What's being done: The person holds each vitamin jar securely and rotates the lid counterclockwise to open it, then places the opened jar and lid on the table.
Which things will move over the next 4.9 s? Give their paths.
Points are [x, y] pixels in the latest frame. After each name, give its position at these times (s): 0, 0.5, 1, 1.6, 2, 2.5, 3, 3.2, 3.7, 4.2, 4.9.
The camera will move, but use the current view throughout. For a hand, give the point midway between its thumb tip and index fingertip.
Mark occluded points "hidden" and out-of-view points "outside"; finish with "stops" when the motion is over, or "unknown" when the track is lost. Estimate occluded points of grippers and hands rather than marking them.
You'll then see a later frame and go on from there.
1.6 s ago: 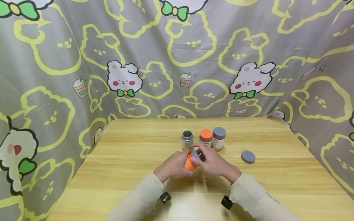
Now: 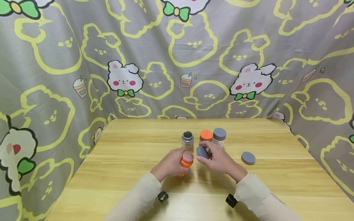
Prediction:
orange vitamin jar: [185, 163] [183, 160] [181, 159] [179, 157] [177, 156] stops
gray lid: [202, 152] [208, 150] [218, 149] [231, 149] [239, 150] [248, 150] [254, 151] [255, 151] [260, 153] [262, 155] [261, 157]
left hand: [190, 163] [189, 160] [185, 159] [183, 155] [181, 154] [181, 154] stops
right hand: [198, 153] [205, 151] [214, 149] [228, 148] [237, 148] [246, 149] [252, 150] [253, 150] [258, 153] [260, 155] [260, 159]

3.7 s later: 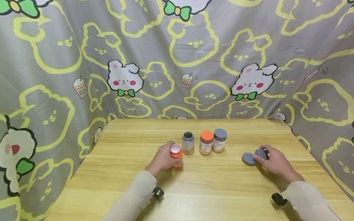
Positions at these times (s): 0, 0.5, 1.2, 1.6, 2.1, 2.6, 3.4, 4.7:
gray vitamin jar with white label and foil seal: [206, 144] [206, 144] [206, 144] [206, 144] [206, 144] [206, 144] [205, 145] [207, 157]
orange lid: [207, 135] [207, 135] [207, 135] [207, 135] [207, 135] [207, 135] [207, 136] [209, 147]
left hand: [179, 154] [179, 154] [179, 154] [179, 154] [180, 153] [185, 145] [204, 156] [204, 157]
right hand: [259, 154] [261, 156] [261, 160] [261, 161] [262, 158] [245, 142] [207, 140] [206, 149]

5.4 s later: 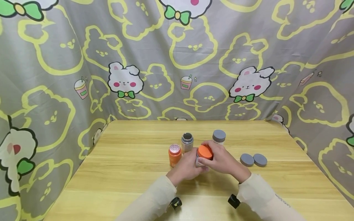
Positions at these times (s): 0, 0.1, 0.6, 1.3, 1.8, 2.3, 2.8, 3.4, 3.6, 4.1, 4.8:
left hand: [207, 161] [206, 162] [204, 162] [203, 164] [203, 166] stops

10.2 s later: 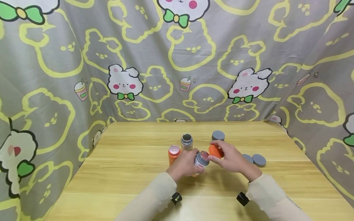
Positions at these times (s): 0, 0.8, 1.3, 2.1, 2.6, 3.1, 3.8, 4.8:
orange lid: [216, 152] [233, 147] [246, 148] [260, 150] [265, 151] [269, 153] [269, 155] [269, 158]
left hand: [202, 164] [204, 160] [205, 159] stops
right hand: [209, 151] [229, 146] [242, 146] [257, 149] [263, 150] [269, 151] [273, 152] [275, 155]

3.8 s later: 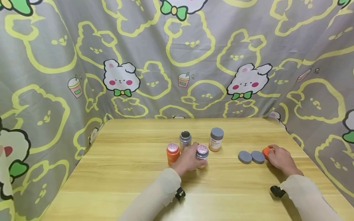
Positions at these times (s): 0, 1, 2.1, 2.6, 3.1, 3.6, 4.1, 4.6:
gray vitamin jar with white label and foil seal: [202, 157] [202, 157] [201, 155] [202, 155] [202, 154] [201, 153] [198, 150] [198, 150]
white-labeled vitamin jar with gray cap: [216, 139] [216, 139] [216, 139] [216, 139] [216, 140] [216, 143] [219, 149] [218, 155]
left hand: [204, 155] [204, 155] [203, 152] [204, 149] [210, 146] [219, 169] [215, 163] [220, 160]
right hand: [272, 149] [274, 152] [256, 138] [229, 133] [218, 135] [218, 136] [218, 143] [216, 148]

